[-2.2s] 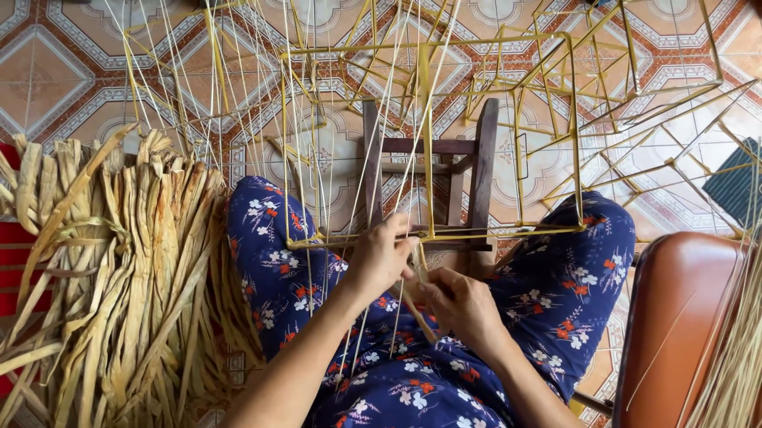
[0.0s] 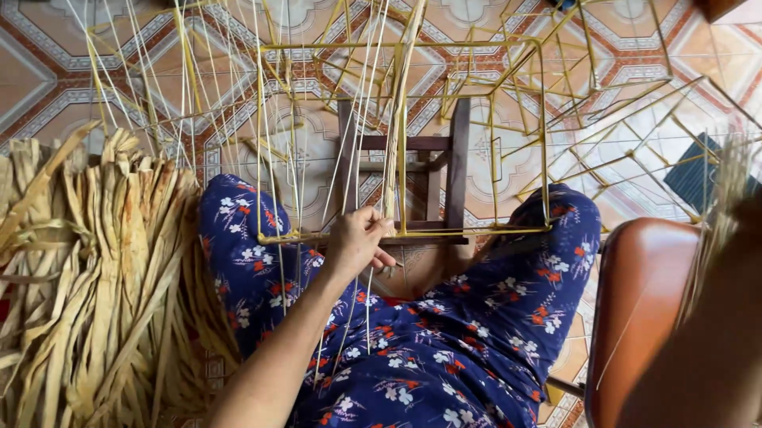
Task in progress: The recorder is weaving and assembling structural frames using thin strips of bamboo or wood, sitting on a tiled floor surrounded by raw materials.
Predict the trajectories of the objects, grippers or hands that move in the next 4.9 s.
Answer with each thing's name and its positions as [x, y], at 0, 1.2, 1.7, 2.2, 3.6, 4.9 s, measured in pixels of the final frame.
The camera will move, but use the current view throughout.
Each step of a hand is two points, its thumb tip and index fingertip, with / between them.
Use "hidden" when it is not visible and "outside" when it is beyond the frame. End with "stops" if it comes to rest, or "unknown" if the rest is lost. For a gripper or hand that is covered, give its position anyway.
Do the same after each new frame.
yellow wire basket frame: [402, 140] [410, 146] [409, 145] [410, 144] [410, 148] [419, 147]
flat dried fibre strip: [399, 107] [411, 109] [409, 110] [410, 109] [409, 104] [417, 98]
few thin bamboo sticks: hidden [737, 350] [760, 367] outside [447, 227] [466, 192]
left hand: [389, 220]/[387, 229] [398, 221]/[395, 230] [397, 221]/[393, 230] [398, 220]/[394, 229] [436, 223]/[436, 217] [469, 194]/[477, 190]

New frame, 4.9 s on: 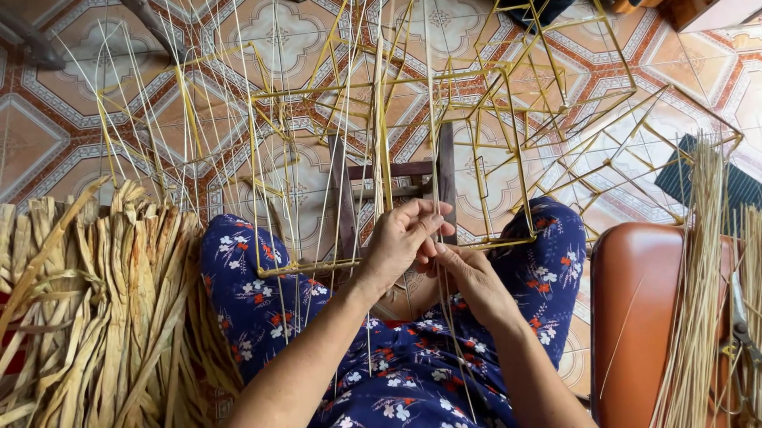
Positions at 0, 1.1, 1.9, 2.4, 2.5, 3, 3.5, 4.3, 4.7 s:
yellow wire basket frame: [387, 176] [378, 175] [376, 168] [374, 166] [374, 166] [376, 167] stops
flat dried fibre strip: [379, 131] [369, 142] [331, 147] [334, 148] [333, 150] [339, 147] [349, 145] stops
few thin bamboo sticks: [437, 214] [552, 133] [406, 161] [363, 199] [363, 200] [366, 208] [379, 222] [386, 211] [387, 212]
left hand: [440, 216]/[448, 211] [377, 250]/[372, 259] [366, 244]/[365, 246] [363, 243]/[364, 246] [362, 242]/[364, 244] [362, 244]/[364, 244] [372, 247]/[356, 242] [365, 241]/[360, 243] [369, 247]/[365, 247]
right hand: [440, 244]/[423, 262] [491, 164]/[496, 168] [386, 194]/[387, 192] [365, 223]/[371, 212] [365, 230]/[375, 221] [369, 245]/[377, 240] [384, 297]/[384, 271] [369, 281]/[374, 250] [362, 274]/[361, 256]

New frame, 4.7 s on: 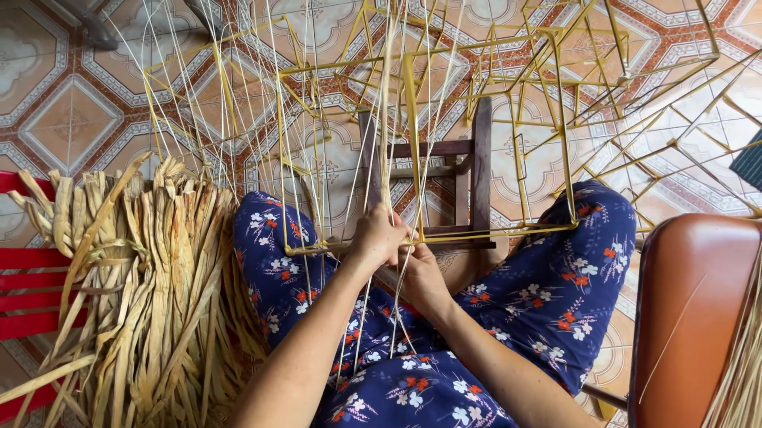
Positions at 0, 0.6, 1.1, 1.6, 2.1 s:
flat dried fibre strip: [386, 119] [437, 260] [454, 227] [459, 244] [423, 259]
few thin bamboo sticks: [423, 190] [398, 189] [404, 175] [394, 179] [400, 185]
left hand: [402, 226]/[399, 225] [410, 235]/[411, 235] [423, 248]/[412, 213] [415, 242]/[413, 231] [420, 246]/[414, 244]
right hand: [395, 252]/[394, 234] [446, 261]/[443, 272] [411, 178]/[399, 184] [487, 226]/[470, 236] [426, 268]/[417, 271]

